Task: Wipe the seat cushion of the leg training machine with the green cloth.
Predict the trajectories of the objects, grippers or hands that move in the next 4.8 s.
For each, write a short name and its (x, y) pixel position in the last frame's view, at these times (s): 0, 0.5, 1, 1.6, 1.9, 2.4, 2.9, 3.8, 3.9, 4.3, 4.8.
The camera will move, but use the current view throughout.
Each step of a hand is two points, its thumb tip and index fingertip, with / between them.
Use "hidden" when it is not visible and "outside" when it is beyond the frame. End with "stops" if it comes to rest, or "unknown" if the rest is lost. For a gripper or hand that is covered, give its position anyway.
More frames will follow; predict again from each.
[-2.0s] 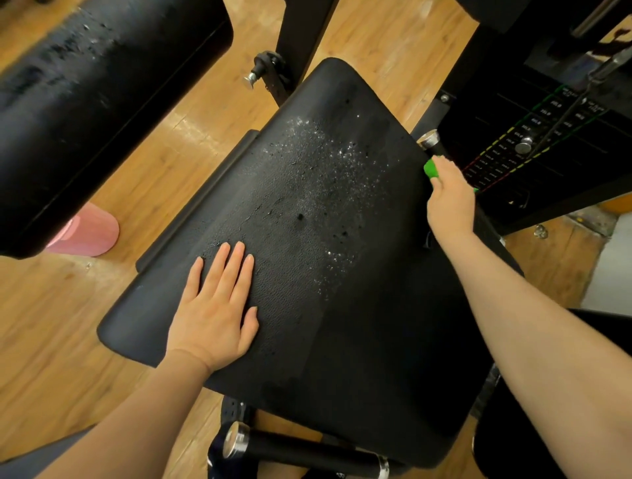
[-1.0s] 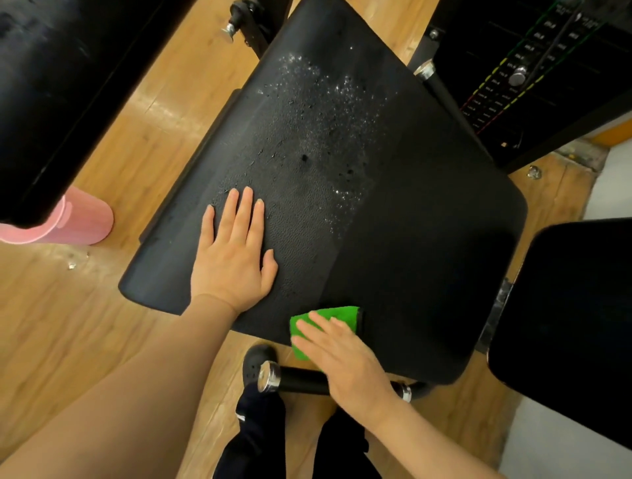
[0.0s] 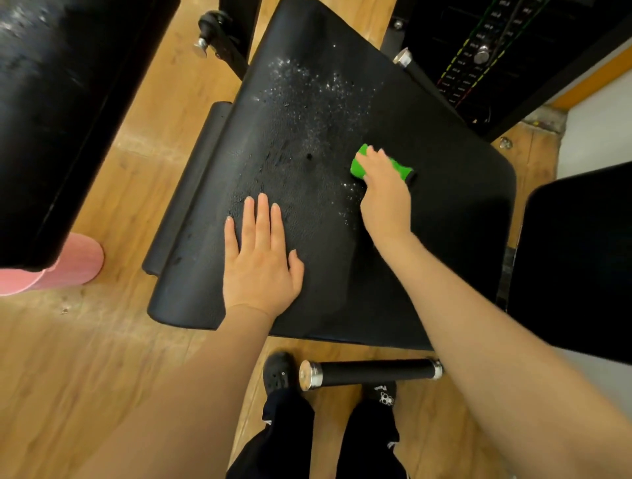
green cloth: (380, 166) (350, 327) (327, 291) (343, 320) (357, 197) (349, 199) (339, 311) (358, 302) (322, 275) (343, 276) (341, 113)
left hand: (291, 244)/(267, 203) (294, 242)/(270, 196) (278, 238)/(264, 192) (236, 246)/(209, 198) (240, 240)/(210, 196) (238, 250)/(211, 212) (240, 244)/(211, 200) (241, 241)/(210, 197) (240, 243)/(210, 197) (238, 248)/(212, 204) (248, 242)/(208, 208)
right hand: (377, 182)/(362, 150) (331, 360)/(319, 312) (317, 311)/(311, 272) (340, 347)/(318, 306) (361, 218)/(348, 188) (344, 218)/(330, 184) (326, 348)/(309, 300) (364, 332)/(335, 294) (331, 306)/(299, 274) (354, 306)/(316, 282) (342, 132)/(326, 108)

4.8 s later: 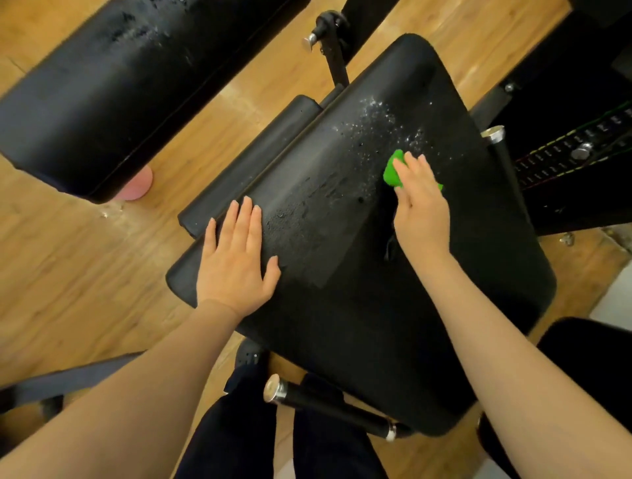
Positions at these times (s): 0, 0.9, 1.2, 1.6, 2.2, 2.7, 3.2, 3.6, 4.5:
green cloth: (406, 173) (441, 173) (437, 197) (472, 174) (418, 181) (463, 111) (385, 219) (439, 113) (401, 126)
right hand: (399, 191)/(394, 162) (431, 195)/(427, 159) (445, 212)/(425, 187) (463, 193)/(464, 157) (408, 202)/(401, 168) (458, 117)/(458, 87) (385, 231)/(366, 210) (427, 123)/(425, 93) (388, 146)/(383, 115)

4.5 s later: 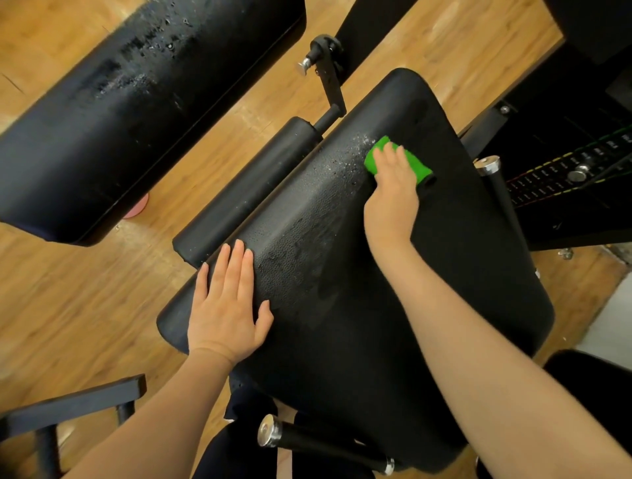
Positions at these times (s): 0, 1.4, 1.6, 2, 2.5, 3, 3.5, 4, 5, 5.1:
green cloth: (397, 162) (313, 357) (338, 316) (320, 296) (297, 307) (265, 352) (310, 249) (253, 351) (396, 120) (408, 109)
left hand: (265, 296)/(244, 251) (267, 294)/(246, 246) (268, 293)/(248, 243) (221, 348)/(200, 283) (224, 364)/(200, 284) (224, 364)/(201, 284) (223, 359)/(200, 283) (210, 339)/(199, 281) (273, 257)/(250, 214) (272, 258)/(248, 217)
right hand: (384, 183)/(378, 151) (301, 378)/(283, 348) (341, 334)/(327, 303) (312, 312)/(306, 272) (306, 328)/(300, 286) (249, 375)/(241, 336) (306, 260)/(304, 224) (244, 370)/(228, 338) (399, 138)/(384, 111) (408, 120)/(399, 92)

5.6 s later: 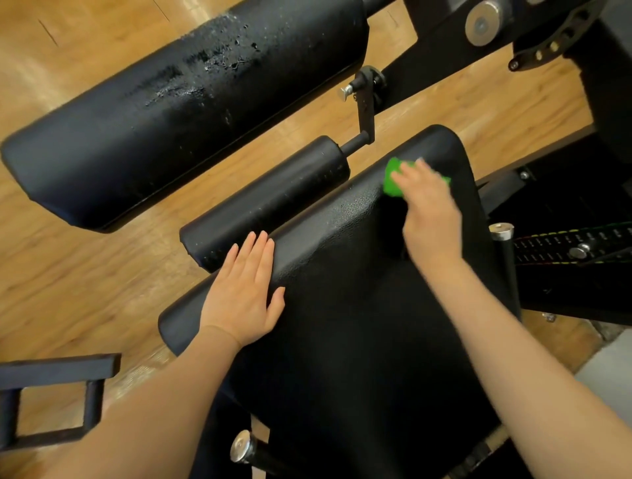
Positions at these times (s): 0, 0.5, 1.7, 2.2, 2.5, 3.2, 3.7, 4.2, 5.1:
green cloth: (411, 179) (366, 207) (384, 176) (399, 181) (362, 211) (217, 332) (280, 246) (209, 366) (218, 284)
left hand: (282, 285)/(265, 244) (282, 286)/(263, 249) (280, 287)/(263, 250) (283, 286)/(268, 249) (293, 286)/(273, 228) (200, 363)/(188, 280) (194, 361)/(176, 271) (167, 377)/(171, 280) (163, 373)/(156, 296)
right hand: (415, 195)/(397, 173) (382, 228)/(346, 215) (376, 188)/(372, 164) (389, 196)/(384, 169) (349, 222)/(349, 194) (195, 348)/(200, 316) (269, 261)/(263, 230) (200, 398)/(193, 358) (218, 300)/(206, 261)

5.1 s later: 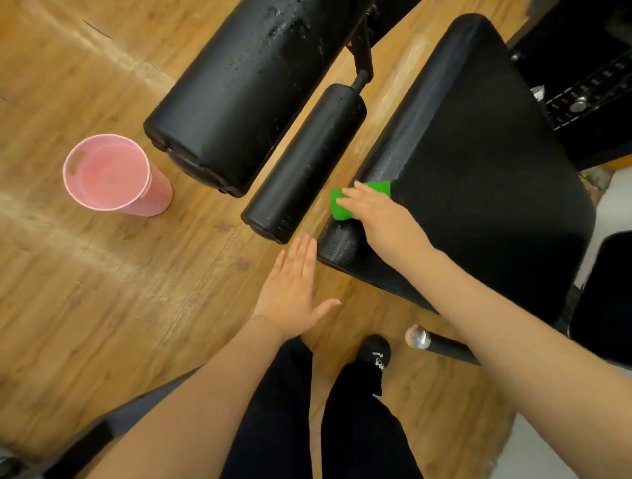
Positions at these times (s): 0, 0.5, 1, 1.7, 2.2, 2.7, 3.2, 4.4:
green cloth: (360, 200) (382, 253) (408, 275) (477, 202) (529, 86) (489, 50) (518, 65) (595, 207)
left hand: (343, 293)/(311, 232) (314, 287)/(283, 235) (351, 234)/(331, 193) (438, 151)/(417, 110) (439, 153)/(411, 120) (434, 156)/(411, 125) (461, 93)/(451, 50) (458, 95)/(446, 69)
right hand: (366, 212)/(340, 185) (402, 286)/(365, 264) (418, 298)/(390, 270) (472, 222)/(465, 188) (526, 99)/(532, 72) (480, 63)/(477, 33) (511, 74)/(514, 47) (587, 220)/(589, 197)

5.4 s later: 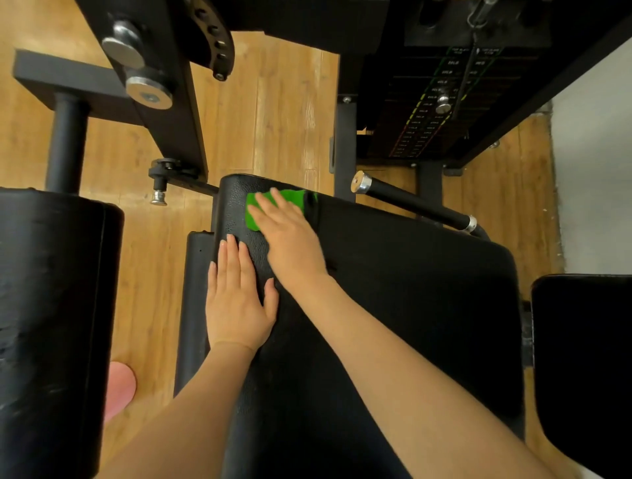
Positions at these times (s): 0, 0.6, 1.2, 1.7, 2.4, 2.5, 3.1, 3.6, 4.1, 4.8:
green cloth: (275, 208) (355, 239) (497, 279) (453, 285) (300, 248) (247, 242) (361, 273) (452, 296) (500, 308) (387, 303)
left hand: (266, 276)/(232, 244) (265, 276)/(226, 246) (265, 277)/(226, 246) (266, 276)/(228, 244) (264, 323)/(222, 284) (264, 342)/(223, 310) (264, 349)/(225, 316) stops
right hand: (277, 226)/(254, 193) (362, 268)/(334, 234) (501, 307)/(492, 271) (438, 302)/(448, 269) (296, 270)/(278, 227) (243, 259)/(220, 222) (372, 299)/(345, 266) (453, 323)/(436, 287) (504, 336)/(502, 297) (376, 313)/(379, 279)

